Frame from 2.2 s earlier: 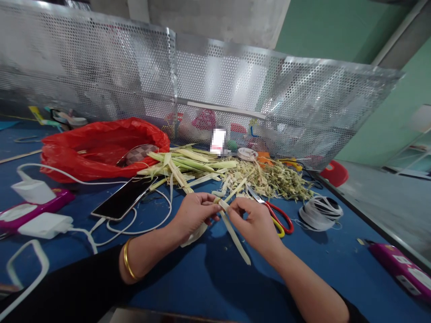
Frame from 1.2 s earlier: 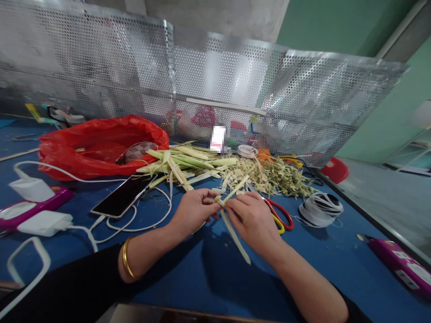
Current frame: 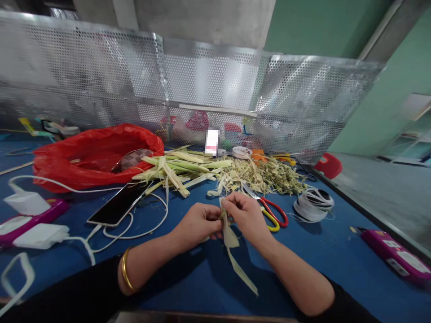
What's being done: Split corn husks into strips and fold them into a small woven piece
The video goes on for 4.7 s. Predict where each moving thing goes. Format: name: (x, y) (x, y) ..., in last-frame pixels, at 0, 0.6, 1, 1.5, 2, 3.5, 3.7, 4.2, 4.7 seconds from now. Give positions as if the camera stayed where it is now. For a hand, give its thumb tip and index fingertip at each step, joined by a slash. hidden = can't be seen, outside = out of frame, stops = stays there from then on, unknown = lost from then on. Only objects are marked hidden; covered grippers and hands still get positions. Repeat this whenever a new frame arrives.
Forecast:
woven corn husk strips: (224, 218) (229, 242) (230, 239) (219, 214) (218, 208) (209, 201) (210, 196) (212, 202) (210, 197)
left hand: (221, 228)/(227, 230) (236, 250)/(239, 249) (238, 246)/(240, 247) (225, 214)/(229, 218) (225, 207)/(226, 209) (214, 194)/(213, 193) (215, 196)/(215, 195) (218, 197)/(216, 203) (216, 195)/(213, 199)
right hand: (222, 200)/(228, 212) (241, 183)/(240, 192) (245, 182)/(243, 186) (239, 190)/(250, 163) (234, 187)/(233, 199) (212, 223)/(222, 234) (224, 205)/(224, 205) (226, 204)/(224, 211) (229, 200)/(228, 209)

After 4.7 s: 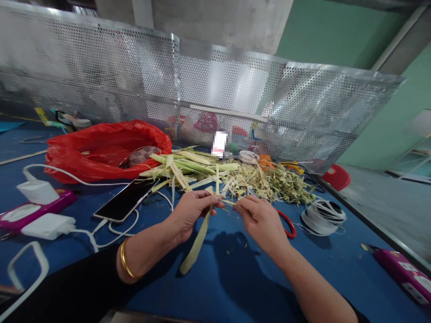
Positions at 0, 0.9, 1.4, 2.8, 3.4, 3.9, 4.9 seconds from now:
woven corn husk strips: (218, 200) (230, 223) (222, 209) stops
left hand: (225, 198)/(221, 202) (236, 220)/(229, 230) (229, 203)/(223, 211) (227, 202)/(230, 203) (231, 206)/(229, 205) (229, 208)/(225, 206) (230, 203)/(224, 208)
right hand: (237, 205)/(235, 213) (233, 202)/(240, 214) (230, 210)/(230, 215) (228, 213)/(233, 224) (229, 221)/(234, 232) (227, 225)/(230, 234) (234, 210)/(234, 219)

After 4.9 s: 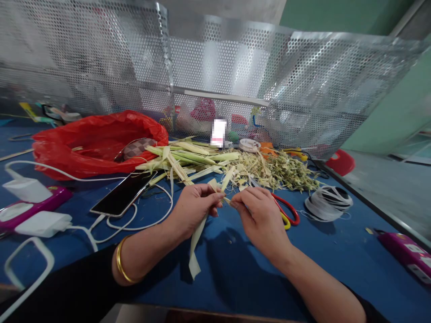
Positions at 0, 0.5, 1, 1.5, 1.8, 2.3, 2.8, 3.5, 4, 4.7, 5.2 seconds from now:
woven corn husk strips: (222, 196) (221, 194) (230, 206) (230, 206) (231, 208) (229, 210) (223, 195) (221, 196) (224, 190) (230, 197) (229, 198)
left hand: (230, 194)/(224, 199) (223, 185)/(226, 192) (233, 207)/(229, 217) (232, 201)/(232, 214) (233, 209)/(231, 218) (232, 221)/(234, 228) (228, 193)/(222, 197) (226, 192)/(223, 194) (229, 194)/(230, 190) (223, 184)/(220, 187) (226, 188)/(223, 193)
right hand: (235, 200)/(235, 209) (235, 199)/(234, 207) (231, 197)/(239, 207) (232, 193)/(241, 208) (232, 194)/(234, 201) (229, 202)/(232, 209) (228, 204)/(231, 211) (225, 204)/(227, 216) (227, 197)/(227, 204) (229, 203)/(241, 214) (229, 206)/(242, 215)

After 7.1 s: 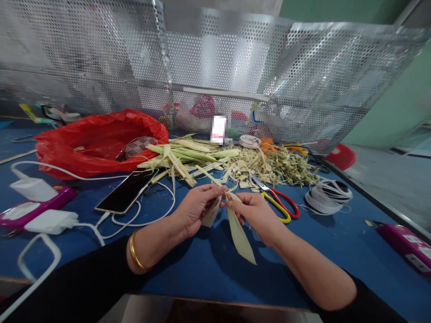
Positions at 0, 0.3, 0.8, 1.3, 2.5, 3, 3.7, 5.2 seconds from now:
woven corn husk strips: (226, 196) (229, 198) (227, 199) (226, 199) (222, 190) (226, 193) (227, 195) (229, 205)
left hand: (228, 189)/(227, 192) (235, 195)/(230, 194) (231, 193)/(225, 195) (230, 193)/(224, 195) (224, 184)/(222, 187) (232, 196)/(227, 191) (232, 193)/(230, 190) (232, 216)/(233, 219)
right hand: (226, 201)/(235, 214) (226, 204)/(235, 214) (227, 205)/(236, 215) (226, 204)/(234, 215) (218, 215)/(222, 209) (226, 207)/(226, 215) (224, 210)/(223, 216) (223, 200)/(222, 200)

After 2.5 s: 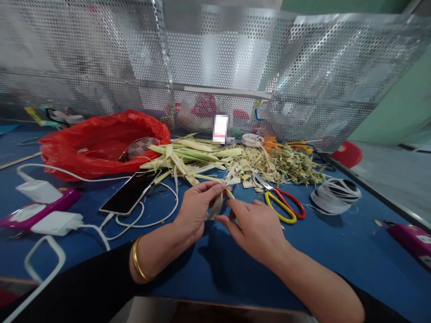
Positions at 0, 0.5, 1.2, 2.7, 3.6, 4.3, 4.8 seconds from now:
woven corn husk strips: (225, 190) (229, 193) (230, 195) (233, 205) (216, 193) (227, 197) (227, 195)
left hand: (228, 184)/(225, 187) (236, 196)/(230, 191) (236, 193)/(233, 190) (236, 216)/(238, 219) (222, 193)/(219, 190) (230, 191)/(225, 191) (231, 188)/(225, 188)
right hand: (221, 215)/(226, 209) (230, 207)/(230, 215) (227, 210)/(227, 216) (227, 200)/(226, 200) (217, 223)/(205, 214) (238, 193)/(239, 199) (235, 190)/(236, 199)

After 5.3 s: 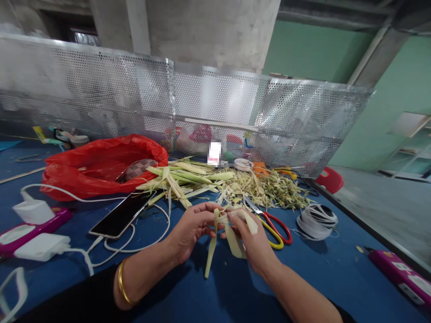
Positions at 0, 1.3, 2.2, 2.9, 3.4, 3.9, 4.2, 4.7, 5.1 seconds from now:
woven corn husk strips: (222, 218) (217, 217) (226, 225) (215, 211) (213, 208) (215, 210) (219, 218) (219, 214) (222, 222)
left hand: (221, 218)/(222, 211) (220, 222)/(219, 215) (234, 231)/(229, 229) (220, 214)/(218, 210) (218, 209)/(215, 207) (218, 211)/(216, 210) (223, 221)/(221, 220) (221, 216)/(217, 214) (225, 224)/(221, 221)
right hand: (229, 212)/(226, 215) (228, 226)/(218, 211) (235, 216)/(235, 223) (226, 219)/(225, 216) (231, 212)/(228, 212) (237, 204)/(230, 210) (247, 195)/(239, 209) (226, 219)/(228, 212) (220, 224)/(227, 220)

